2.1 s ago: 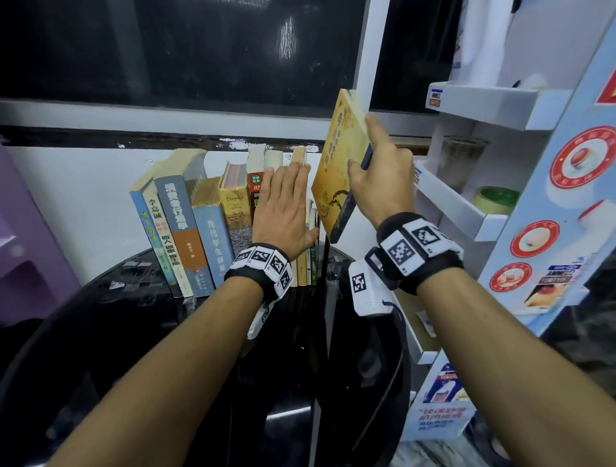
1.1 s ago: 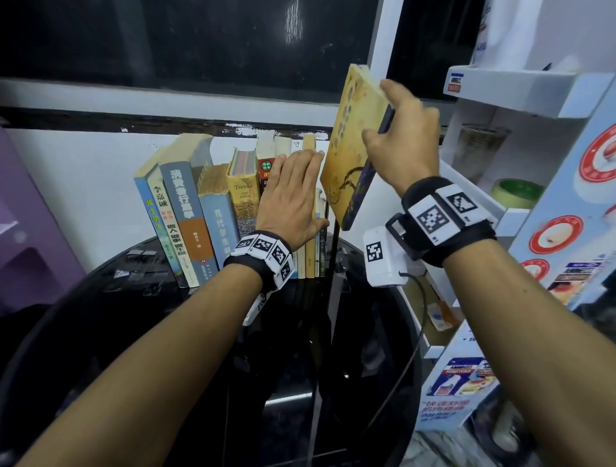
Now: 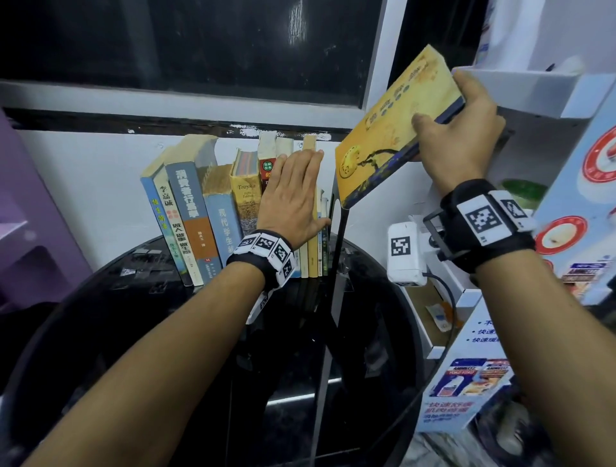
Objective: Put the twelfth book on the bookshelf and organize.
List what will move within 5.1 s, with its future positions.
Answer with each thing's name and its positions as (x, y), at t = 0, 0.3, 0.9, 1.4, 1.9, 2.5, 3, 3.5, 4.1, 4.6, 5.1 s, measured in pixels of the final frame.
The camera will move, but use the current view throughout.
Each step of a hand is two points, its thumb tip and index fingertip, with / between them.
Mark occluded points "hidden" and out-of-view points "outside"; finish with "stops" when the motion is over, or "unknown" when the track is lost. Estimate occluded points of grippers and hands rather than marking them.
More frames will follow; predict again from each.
yellow book with dark blue spine: (397, 127) (371, 131) (344, 185) (340, 202) (335, 208) (338, 213) stops
left hand: (330, 220)/(313, 154) (330, 221)/(314, 153) (332, 224)/(317, 155) (328, 224)/(320, 154) (329, 223)/(323, 154) (198, 173)/(153, 133) (185, 213)/(166, 184) (194, 211)/(178, 182) stops
right hand: (423, 113)/(444, 75) (394, 121)/(420, 71) (352, 171)/(360, 133) (340, 190)/(344, 161) (331, 198)/(335, 169) (333, 203)/(345, 168) (323, 219)/(346, 174) (329, 218)/(344, 183) (328, 221)/(339, 179) stops

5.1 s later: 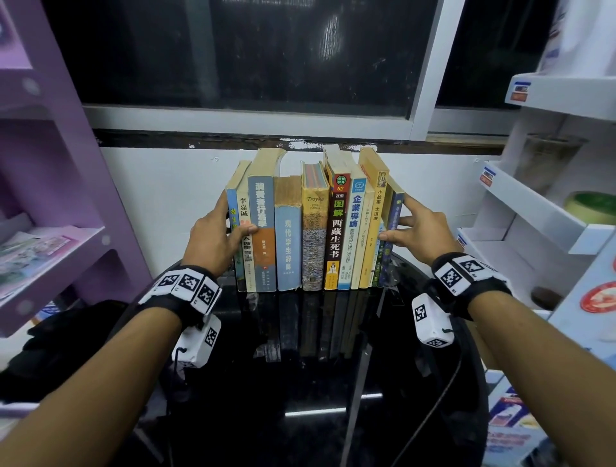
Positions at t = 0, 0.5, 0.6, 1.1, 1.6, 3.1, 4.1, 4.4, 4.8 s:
yellow book with dark blue spine: (390, 228) (390, 229) (390, 229) (393, 222) (396, 215) stops
left hand: (252, 222)/(239, 197) (252, 221)/(239, 198) (253, 222)/(238, 198) (231, 196)/(221, 164) (232, 184)/(235, 158) (248, 188)/(250, 166) (287, 197)/(290, 172) (286, 198)/(288, 170) (283, 193)/(287, 164)
right hand: (380, 235)/(388, 192) (383, 237)/(389, 194) (382, 236)/(388, 195) (364, 214)/(373, 170) (255, 281)/(234, 245) (249, 273)/(223, 243) (290, 278)/(269, 243) (289, 280)/(268, 243) (296, 282)/(271, 242)

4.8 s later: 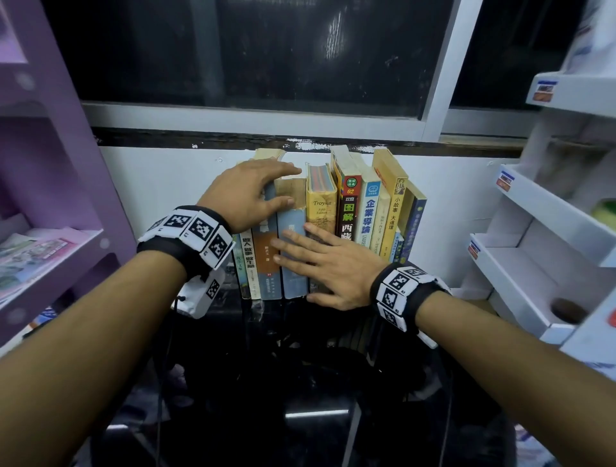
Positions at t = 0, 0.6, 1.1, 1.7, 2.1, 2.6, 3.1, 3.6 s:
left hand: (293, 197)/(297, 166) (351, 187)/(356, 146) (358, 192)/(364, 164) (360, 193)/(365, 161) (399, 187)/(405, 155) (397, 193)/(410, 164) (389, 191)/(405, 160) (393, 194)/(406, 165)
right hand: (305, 292)/(279, 249) (327, 283)/(307, 241) (328, 280)/(308, 240) (334, 278)/(312, 241) (359, 281)/(338, 247) stops

